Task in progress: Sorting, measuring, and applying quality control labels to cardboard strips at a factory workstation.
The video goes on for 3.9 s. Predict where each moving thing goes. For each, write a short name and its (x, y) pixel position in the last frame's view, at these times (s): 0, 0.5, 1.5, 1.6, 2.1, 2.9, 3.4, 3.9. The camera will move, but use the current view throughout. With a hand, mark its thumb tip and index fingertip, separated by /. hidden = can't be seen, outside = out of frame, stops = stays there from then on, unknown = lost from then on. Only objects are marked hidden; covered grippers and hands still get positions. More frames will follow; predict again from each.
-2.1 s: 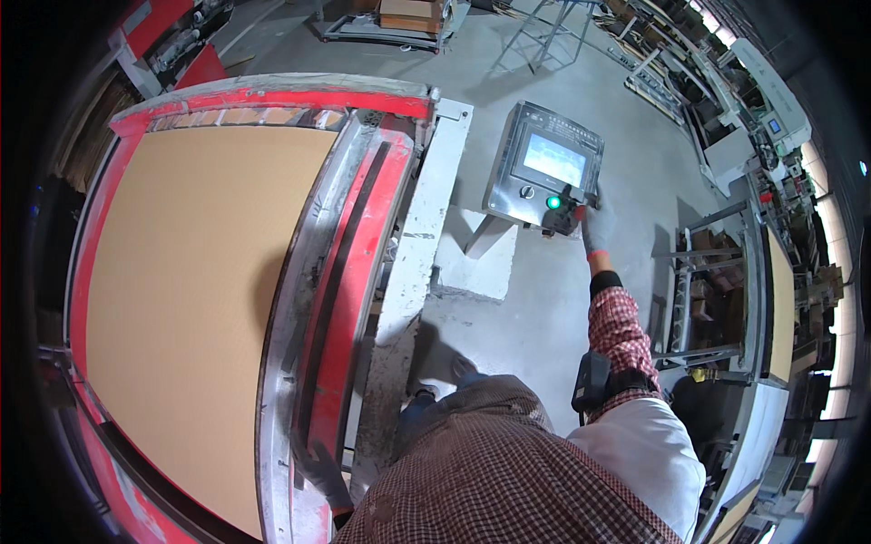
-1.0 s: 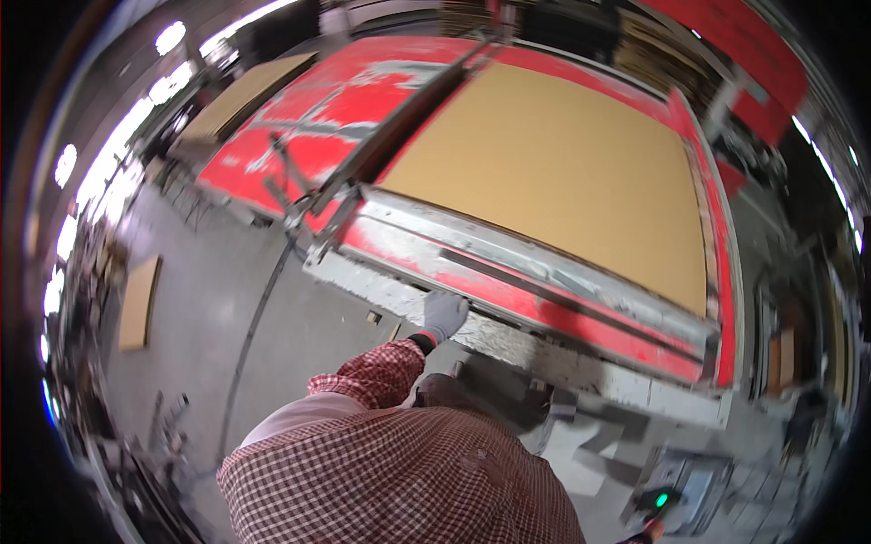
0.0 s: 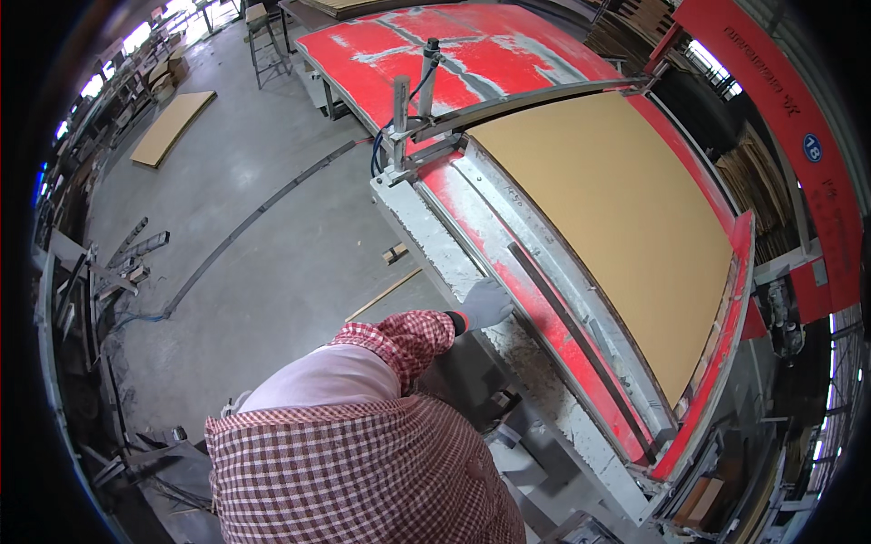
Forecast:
left hand: (510, 306)/(501, 304) (511, 309)/(501, 306) (494, 284)/(480, 279) (495, 285)/(481, 281) (502, 311)/(503, 302) (277, 351)/(277, 353) (219, 364)/(227, 354) (252, 298)/(251, 299)
right hand: (584, 527)/(584, 528) (581, 532)/(583, 532) outside outside (526, 470)/(524, 467) (393, 375)/(399, 365) (322, 350)/(334, 355) (351, 368)/(349, 378)

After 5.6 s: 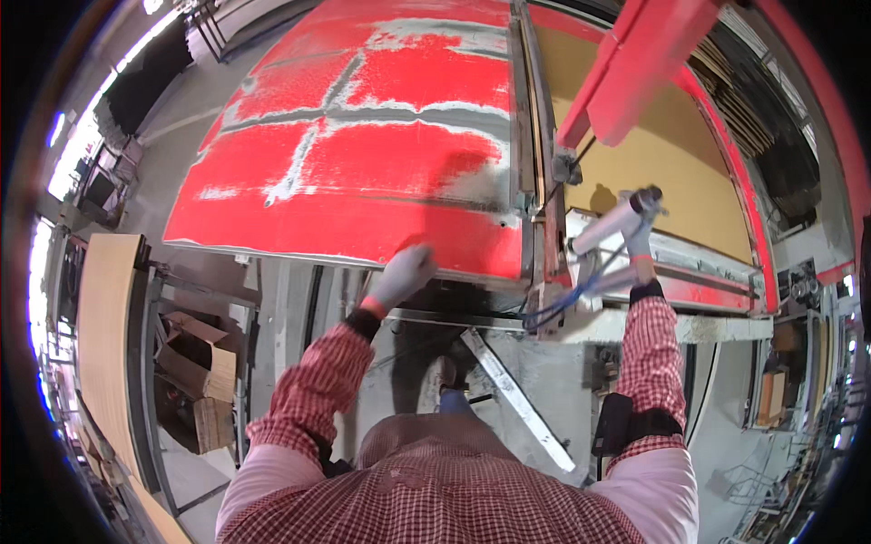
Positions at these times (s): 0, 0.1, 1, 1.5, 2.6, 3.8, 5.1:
bundle of thin cardboard offcuts: hidden hidden (517, 148) (523, 188) (427, 49) (344, 93) (287, 370)
dark metal guide bar: (521, 116) (521, 116) (521, 116) (521, 116) (521, 116) (524, 67) hidden
stack of large cardboard sheets: (653, 156) (621, 156) (627, 167) (624, 185) (623, 167) (625, 156) hidden
left hand: (433, 266)/(428, 262) (446, 233)/(440, 218) (410, 241)/(410, 226) (516, 188)/(528, 202) (373, 115)/(376, 97) (509, 194)/(509, 159) (280, 360)/(299, 390)
right hand: (624, 206)/(624, 201) (568, 188)/(568, 191) (586, 188)/(592, 190) (587, 201)/(590, 202) (590, 194)/(591, 196) (594, 188)/(598, 190) (269, 533)/(294, 498)

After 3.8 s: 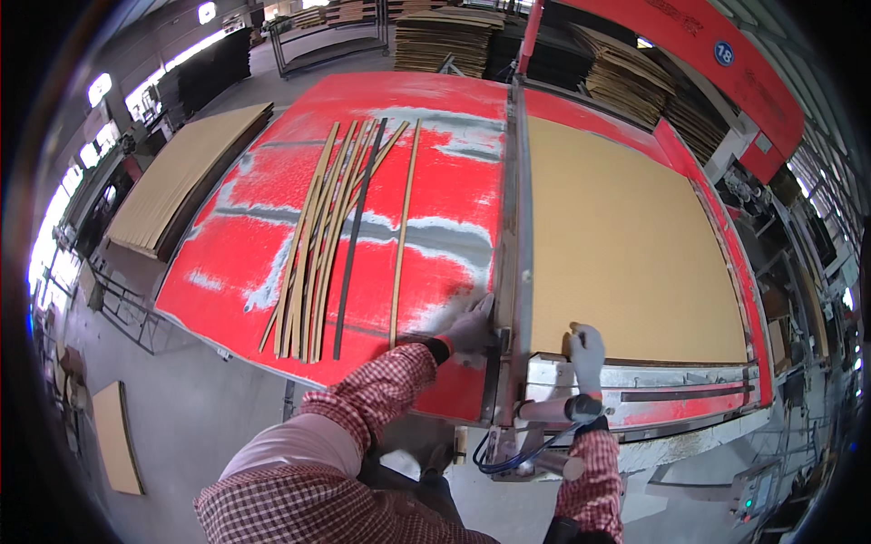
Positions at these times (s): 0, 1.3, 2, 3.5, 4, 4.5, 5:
bundle of thin cardboard offcuts: (324, 234) (321, 495) outside hidden hidden hidden hidden
left hand: (495, 336)/(497, 297) (317, 494)/(333, 508) outside unknown
right hand: (578, 337)/(583, 335) outside outside outside outside outside unknown

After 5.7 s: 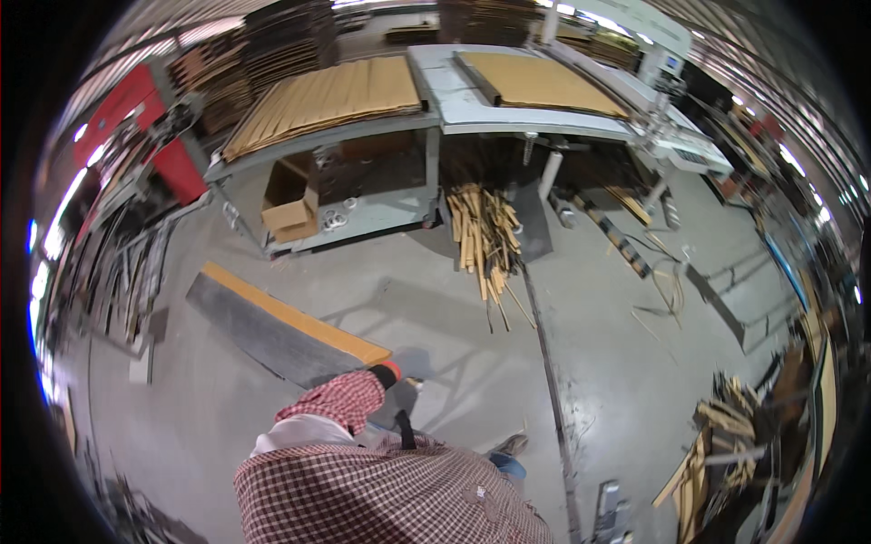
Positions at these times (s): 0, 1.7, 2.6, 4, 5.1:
left hand: (433, 375)/(422, 369) (831, 234)/(835, 220) (842, 261)/(844, 254) (820, 316)/(817, 320) (829, 328)/(833, 331)
right hand: (519, 524)/(518, 526) (729, 391)/(725, 393) (806, 350)/(805, 354) (830, 326)/(829, 329) (829, 325)/(829, 327)

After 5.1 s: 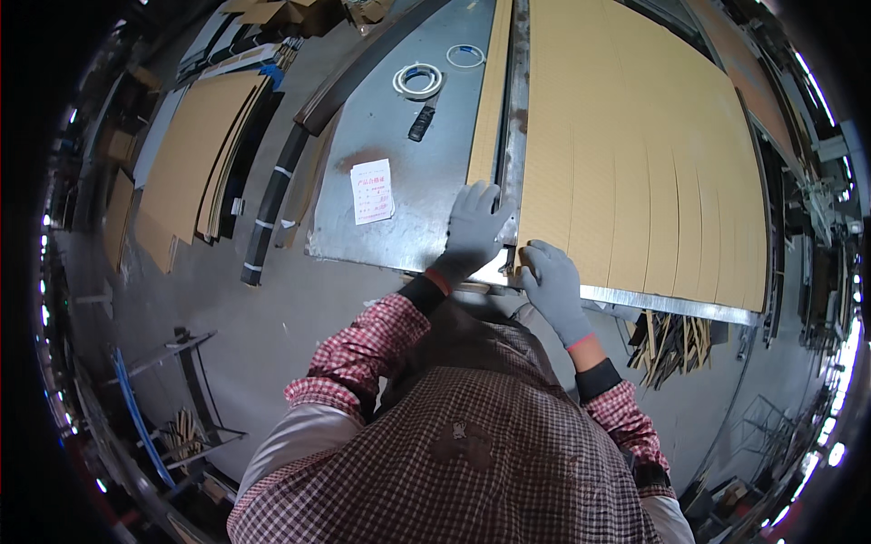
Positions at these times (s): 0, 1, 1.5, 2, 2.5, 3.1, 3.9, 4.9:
wide stack of cut cardboard strips: (633, 150) (659, 137) (658, 130) (658, 128) (662, 137) (642, 141) (635, 133) (611, 127)
narrow stack of cardboard strips: (487, 88) (488, 108) stops
square steel bar: (516, 102) (516, 102) (516, 102) (516, 102) (516, 102) (516, 102) (516, 102) (520, 33)
left hand: (503, 230)/(512, 199) (569, 295)/(536, 250) (554, 284)/(519, 245) (573, 312)/(545, 262) (515, 318)/(509, 287) (549, 257)/(515, 233) (507, 156)/(487, 150) (487, 136)/(467, 147)
right hand: (534, 268)/(532, 252) (547, 227)/(572, 196) (547, 228)/(557, 200) (545, 224)/(554, 198) (542, 216)/(556, 200) (566, 238)/(579, 218) (660, 226)/(665, 213) (753, 237)/(752, 242)

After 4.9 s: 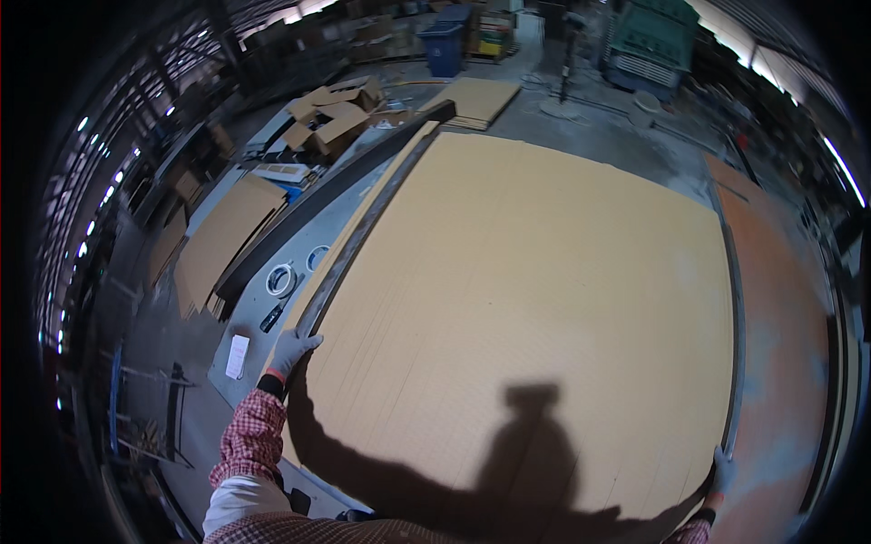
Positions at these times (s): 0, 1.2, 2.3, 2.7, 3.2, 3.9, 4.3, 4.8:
wide stack of cut cardboard strips: (524, 320) (510, 300) (559, 277) stops
square steel bar: (361, 231) (337, 255) (347, 292) (352, 292) (415, 303) (383, 250) stops
long square steel tube: (327, 188) (327, 188) (327, 188) (327, 188) (327, 188) (345, 191) (372, 197) (393, 156)
left hand: (319, 338)/(307, 343) (295, 356)/(294, 351) (304, 430)/(306, 401) (201, 400)/(213, 400) (200, 302)/(205, 302) (270, 210)/(278, 212) (328, 139)/(337, 141) (444, 102)/(447, 119)
right hand: (717, 448)/(718, 452) (601, 423)/(610, 411) (337, 384)/(330, 354) (287, 407)/(301, 409) (315, 387)/(329, 399) (314, 192)/(331, 190) (393, 170)/(398, 172) (409, 121)/(410, 122)

